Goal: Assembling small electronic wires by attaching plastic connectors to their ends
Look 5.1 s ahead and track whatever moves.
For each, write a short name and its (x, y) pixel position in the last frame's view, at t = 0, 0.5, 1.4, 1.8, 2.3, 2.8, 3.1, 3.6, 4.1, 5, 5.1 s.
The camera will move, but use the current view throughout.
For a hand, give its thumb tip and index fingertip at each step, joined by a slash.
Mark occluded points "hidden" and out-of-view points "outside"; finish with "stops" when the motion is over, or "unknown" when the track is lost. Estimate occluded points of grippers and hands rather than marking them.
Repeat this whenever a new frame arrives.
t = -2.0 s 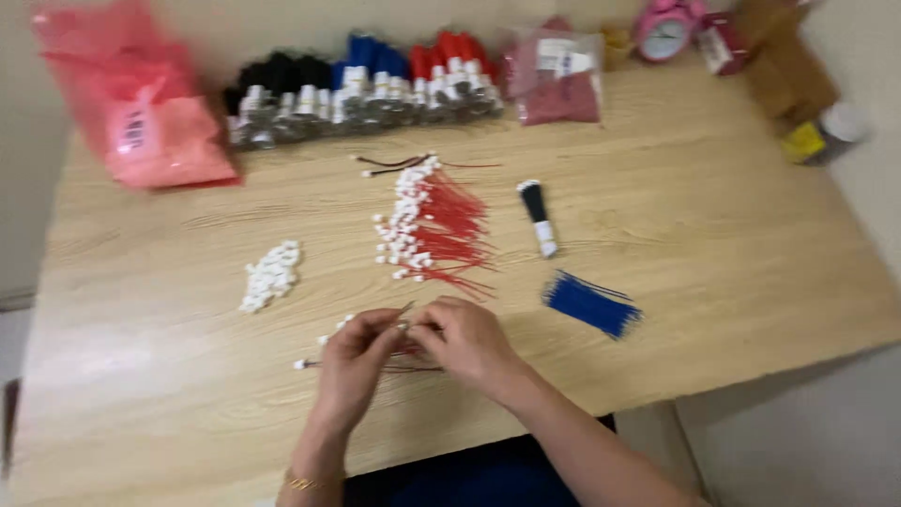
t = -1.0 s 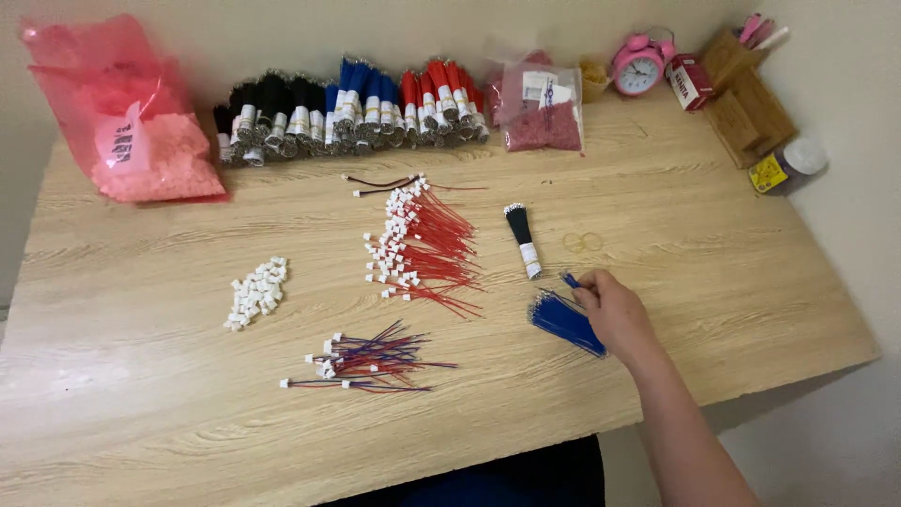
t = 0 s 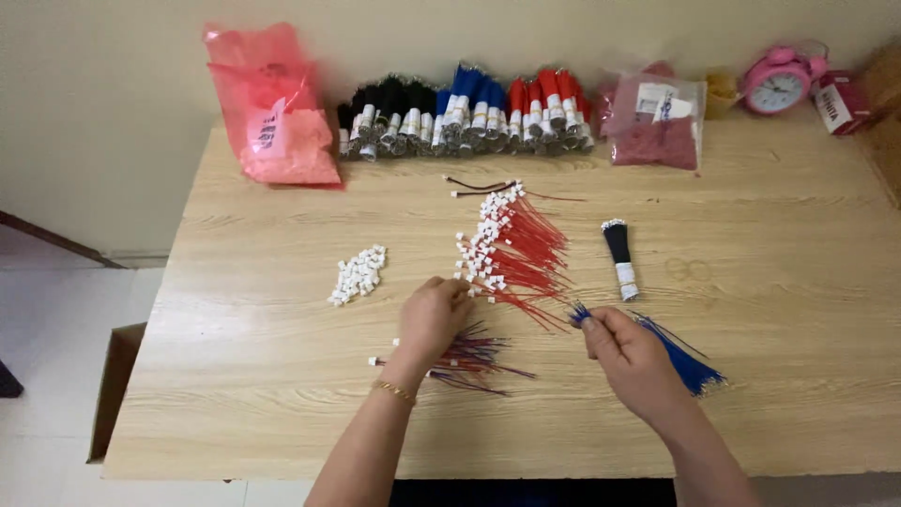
small bunch of blue wires: (581, 317) (564, 313) (557, 331) (555, 331) (548, 330) (518, 334) (588, 300) (576, 312) (560, 333) (551, 344) (549, 345)
red wire with white connector: (496, 296) (494, 295) (519, 334) (516, 332) (517, 336) (491, 345) (449, 343) hidden hidden hidden hidden
red wire with white connector: hidden hidden (497, 299) (497, 299) (497, 299) (497, 299) (497, 299) (487, 290) (519, 334) (529, 352) (529, 351)
left hand: (471, 304)/(468, 292) (472, 297)/(467, 287) (511, 335)/(517, 333) (497, 329)/(508, 317) (499, 334)/(507, 325) (485, 339)/(490, 333) (427, 327)/(428, 322) (468, 296)/(462, 289) (500, 328)/(501, 314) (511, 354)/(514, 336) (509, 353)/(513, 335)
right hand: (592, 324)/(580, 329) (546, 315)/(540, 314) (538, 339)/(531, 329) (537, 335)/(533, 331) (530, 337)/(534, 335) (503, 337)/(503, 346) (575, 300)/(565, 299) (555, 316)/(552, 315) (537, 338)/(535, 333) (535, 354)/(540, 350) (534, 355)/(539, 352)

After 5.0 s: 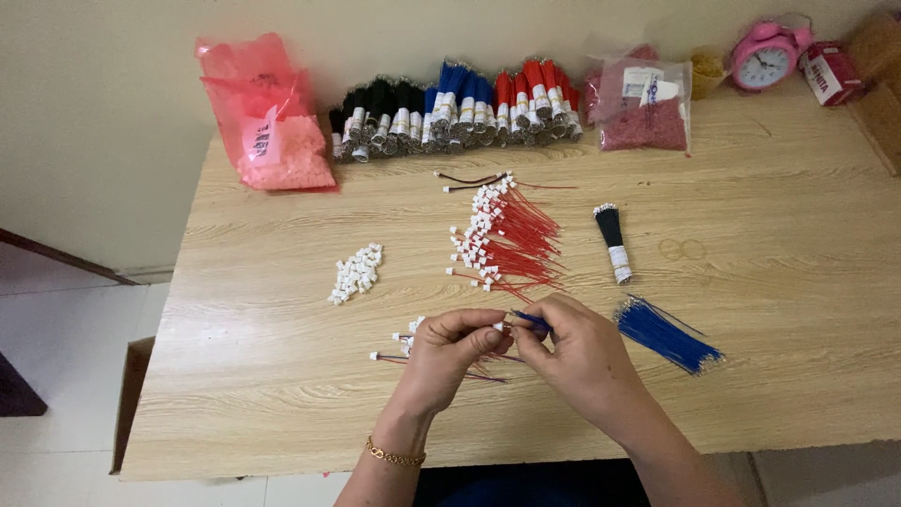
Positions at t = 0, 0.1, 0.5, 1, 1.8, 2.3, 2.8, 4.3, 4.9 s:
small bunch of blue wires: (534, 323) (532, 324) (533, 317) (531, 320) (517, 325) (559, 291) (553, 293) (538, 310) (533, 309)
red wire with white connector: hidden hidden hidden hidden hidden (511, 288) (513, 282) (508, 311) (507, 314)
left hand: (497, 335)/(501, 318) (496, 335)/(499, 317) (494, 333)/(497, 317) (496, 332)/(501, 317) (483, 338)/(488, 333) (493, 293)/(484, 281) (494, 280)/(489, 271) (494, 312)/(502, 303) (496, 316)/(503, 305)
right hand: (518, 333)/(524, 329) (518, 335)/(523, 331) (513, 328)/(517, 326) (516, 330)/(528, 339) (495, 323)/(499, 341) (544, 295)/(545, 304) (539, 296)/(535, 300) (520, 316)/(526, 318) (519, 316)/(527, 317)

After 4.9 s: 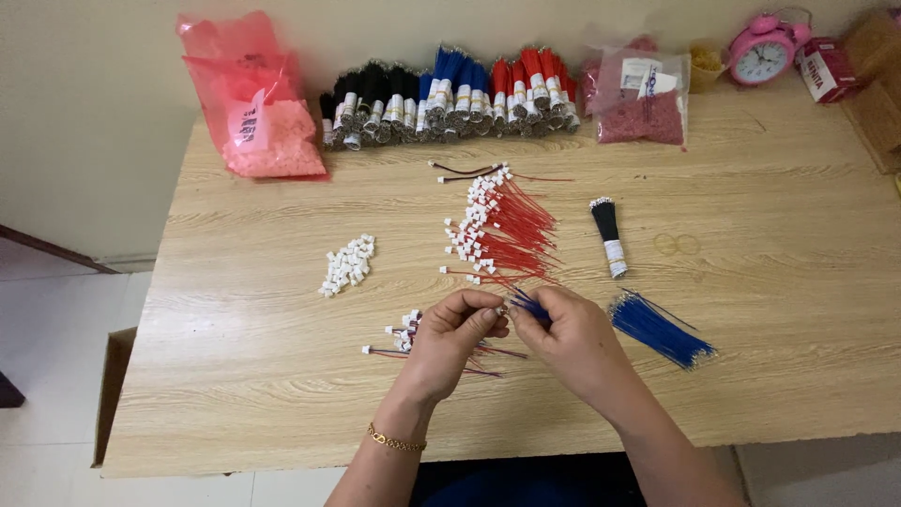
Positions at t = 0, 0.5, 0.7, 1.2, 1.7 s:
small bunch of blue wires: (531, 306) (554, 274) (598, 258) (582, 288) (534, 292)
red wire with white connector: (504, 310) (469, 306) (448, 312) hidden hidden
left hand: (493, 312)/(499, 300) (452, 310)/(456, 300) (424, 308)/(418, 304) (461, 279)/(460, 265) (444, 279)/(442, 272)
right hand: (517, 313)/(524, 314) (542, 276)/(529, 289) (593, 263)/(580, 268) (562, 290)/(562, 286) (518, 303)/(515, 298)

